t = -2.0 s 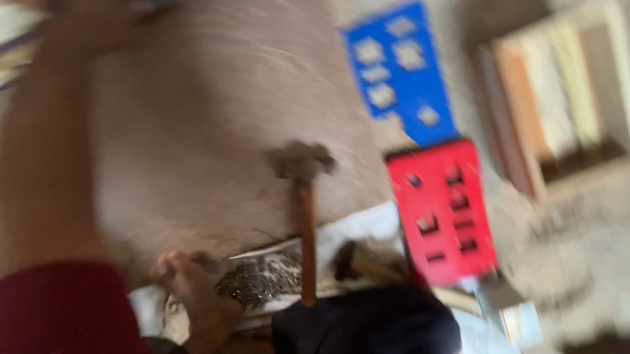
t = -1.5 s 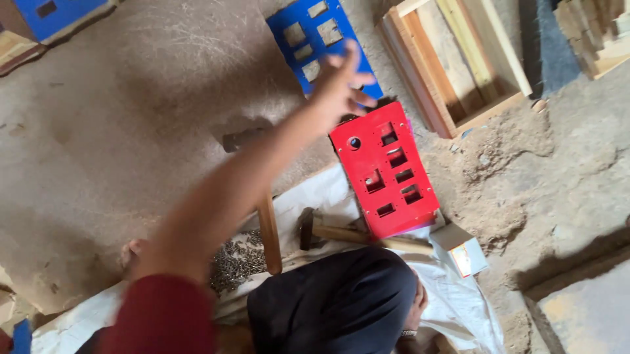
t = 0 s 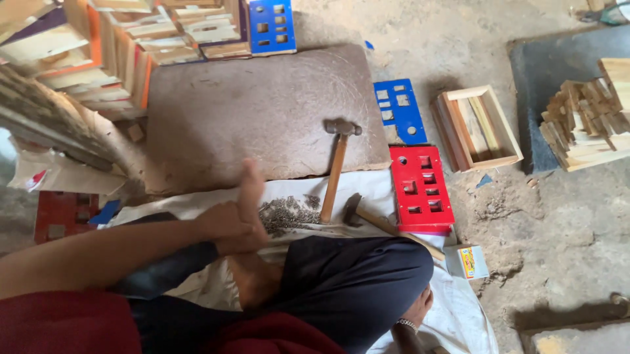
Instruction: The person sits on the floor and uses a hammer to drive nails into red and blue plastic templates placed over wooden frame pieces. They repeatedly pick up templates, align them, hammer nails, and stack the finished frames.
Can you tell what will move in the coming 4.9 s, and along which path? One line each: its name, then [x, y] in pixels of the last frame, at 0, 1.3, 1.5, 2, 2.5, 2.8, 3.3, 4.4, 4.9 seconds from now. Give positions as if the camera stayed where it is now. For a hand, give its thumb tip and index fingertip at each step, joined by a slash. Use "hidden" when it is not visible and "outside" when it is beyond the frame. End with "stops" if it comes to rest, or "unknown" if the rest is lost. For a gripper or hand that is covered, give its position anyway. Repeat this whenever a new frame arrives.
ball-peen hammer with wooden handle: [336, 165] [336, 165] [336, 165] [326, 165] [334, 155] [351, 73] [304, 169] [261, 140] [361, 166]
open wooden box frame: [479, 126] [475, 134] [397, 134] [257, 133] [256, 124] [254, 129] [251, 124] [302, 120] [270, 148]
left hand: [247, 244]/[241, 233] [301, 265]/[301, 249] [318, 201]/[303, 179] [246, 140]/[247, 111] [247, 132]/[249, 112] [245, 132]/[246, 114] [255, 136]/[247, 108] [265, 136]/[254, 121] [244, 139]/[233, 133]
right hand: [396, 286]/[412, 275] [446, 155]/[464, 149] [377, 169]/[384, 177] [304, 198]/[333, 181] [321, 165]/[327, 165] [313, 130]/[329, 105] [295, 202]/[309, 176] [259, 172]/[262, 141] [345, 183]/[368, 167]

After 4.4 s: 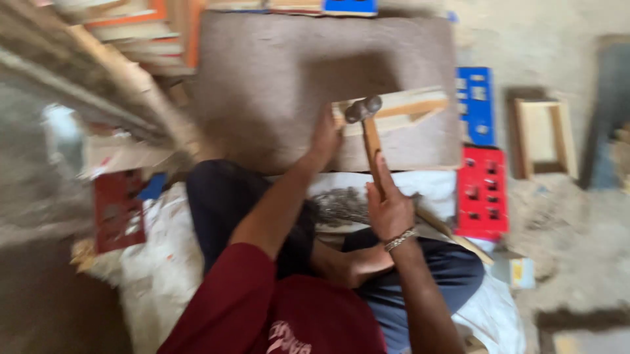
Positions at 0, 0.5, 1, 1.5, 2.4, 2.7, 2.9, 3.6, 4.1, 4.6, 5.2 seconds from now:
ball-peen hammer with wooden handle: [372, 146] [455, 176] [449, 169] [449, 169] [449, 169] [449, 169] [449, 169] [449, 169] [449, 169] [449, 169] [453, 183]
open wooden box frame: [391, 111] [347, 138] [342, 142] [347, 145] [340, 127] [342, 127] [343, 123] [351, 120] [343, 123] [352, 140] [352, 140]
red plastic panel with cutouts: [481, 192] [481, 192] [500, 203] [514, 195] [341, 130] [343, 130] [344, 125] [352, 123] [344, 125] [351, 138] [351, 138]
left hand: [345, 124]/[336, 105] [326, 126]/[308, 115] [336, 172]/[338, 164] [344, 177]/[344, 163] [294, 109]/[295, 105] [296, 101]/[294, 91] [297, 102]/[300, 95] [295, 107]/[294, 111] [297, 125]/[293, 130] [340, 216]/[340, 208] [370, 233]/[367, 232]
right hand: [367, 183]/[382, 152] [441, 196]/[461, 178] [466, 198]/[480, 200] [483, 200]/[493, 201] [369, 169]/[376, 146] [369, 169]/[375, 149] [370, 159]/[375, 144] [381, 158]/[406, 135] [375, 162]/[393, 131] [419, 204]/[437, 184] [437, 213]/[453, 204]

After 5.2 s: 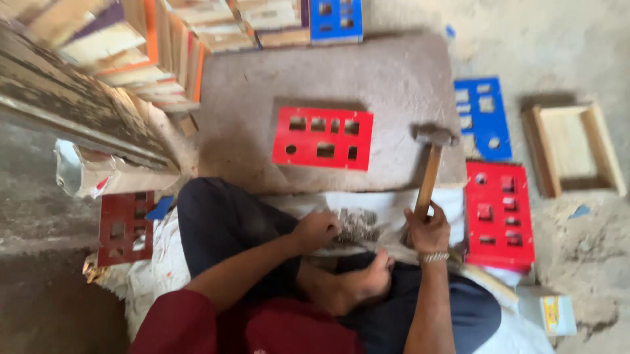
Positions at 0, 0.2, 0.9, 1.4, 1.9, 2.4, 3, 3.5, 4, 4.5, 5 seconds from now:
ball-peen hammer with wooden handle: [430, 172] [428, 166] [430, 151] [430, 143] [385, 117] [374, 114] [388, 96] [392, 107] [401, 152] [405, 183] [407, 177]
open wooden box frame: [323, 140] [323, 140] [323, 140] [323, 140] [323, 140] [323, 140] [326, 129] [328, 134] [328, 130] [333, 123] [333, 123]
red plastic panel with cutouts: [323, 138] [323, 138] [323, 138] [323, 138] [323, 138] [323, 138] [327, 127] [329, 132] [328, 127] [332, 120] [332, 120]
left hand: [338, 223]/[336, 222] [343, 207]/[342, 208] [354, 93]/[356, 85] [357, 97]/[360, 93] [352, 96]/[349, 72] [352, 95]/[341, 69] [347, 93]/[334, 64] [340, 97]/[334, 77] [342, 97]/[336, 79] [333, 229]/[339, 217] [335, 227]/[334, 217]
right hand: [406, 204]/[427, 195] [409, 204]/[425, 193] [411, 184]/[419, 176] [412, 169]/[422, 161] [374, 155]/[388, 129] [370, 150]/[380, 123] [381, 140]/[390, 112] [375, 151]/[388, 127] [386, 184]/[413, 158] [392, 197]/[412, 180] [394, 190]/[413, 173]

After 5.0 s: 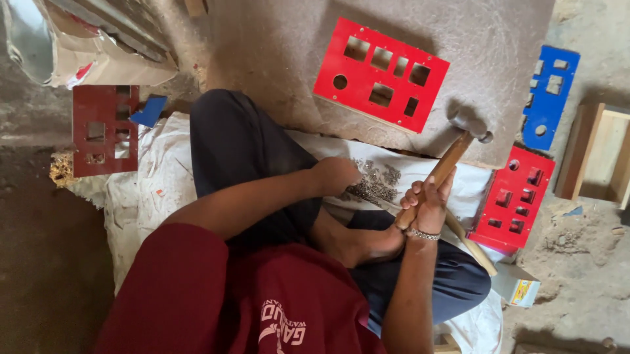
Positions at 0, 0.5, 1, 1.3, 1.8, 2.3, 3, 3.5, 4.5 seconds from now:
ball-peen hammer with wooden handle: [445, 167] [450, 154] [455, 149] [469, 129] [400, 47] [390, 34] [512, 51] [433, 28] [424, 180]
open wooden box frame: [380, 79] [380, 79] [380, 79] [380, 79] [380, 79] [380, 79] [390, 65] [383, 63] [381, 42]
red plastic panel with cutouts: [381, 75] [381, 75] [381, 75] [381, 75] [381, 75] [381, 75] [390, 62] [384, 60] [382, 39]
left hand: [346, 193]/[349, 182] [363, 48]/[369, 41] [365, 14]/[370, 7] [363, 17]/[368, 12] [359, 10]/outside [361, 11]/outside [353, 8]/outside [351, 10]/outside [389, 101]/[367, 31]
right hand: [431, 179]/[454, 165] [435, 171]/[459, 158] [444, 163]/[464, 149] [432, 161]/[475, 143] [380, 102]/[405, 69] [373, 90]/[395, 52] [450, 79]/[500, 47] [388, 88]/[415, 58] [398, 199]/[428, 183]

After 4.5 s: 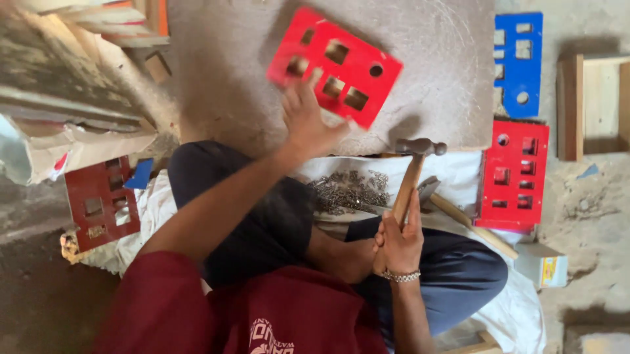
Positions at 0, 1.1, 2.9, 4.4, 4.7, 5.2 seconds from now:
ball-peen hammer with wooden handle: [408, 189] [374, 167] [412, 170] [417, 162] [414, 159] [442, 124]
open wooden box frame: [335, 71] [353, 60] [350, 81] stops
red plastic panel with cutouts: [335, 68] [349, 85] [351, 77] stops
left hand: [352, 122]/[312, 68] [375, 77]/[370, 30] [370, 76]/[371, 42] [388, 50]/[397, 46] [392, 49]/[398, 45] [392, 54]/[398, 50]
right hand: [385, 214]/[414, 191] [360, 196]/[382, 174] [397, 189]/[422, 168] [402, 183]/[425, 164] [402, 180]/[423, 162] [408, 168]/[441, 144]

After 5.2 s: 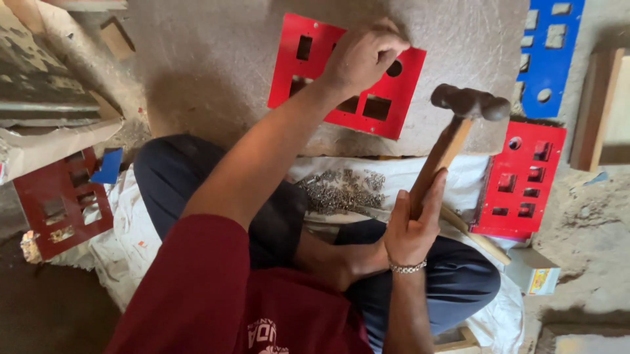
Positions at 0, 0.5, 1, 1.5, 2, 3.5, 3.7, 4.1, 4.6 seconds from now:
ball-peen hammer with wooden handle: [448, 149] [430, 91] [426, 93] [557, 190] [438, 98] [430, 182] [433, 176] [443, 169] [390, 107]
open wooden box frame: [346, 81] [346, 81] [346, 81] [350, 86] [347, 90] [361, 77] stops
red plastic panel with cutouts: [346, 77] [346, 77] [346, 77] [351, 83] [348, 87] [362, 75] stops
left hand: [396, 50]/[404, 47] [398, 51]/[398, 6] [398, 52]/[393, 8] [381, 46]/[388, 7] [380, 50]/[385, 21] [333, 86]/[335, 78] [318, 22]/[320, 16] [323, 20]/[328, 14] [324, 23]/[328, 19]
right hand: [402, 195]/[443, 174] [406, 153]/[434, 119] [407, 153]/[433, 118] [466, 180]/[539, 187] [413, 151]/[441, 126] [408, 195]/[441, 179] [409, 193]/[442, 177] [404, 191]/[447, 177] [364, 162]/[394, 128]

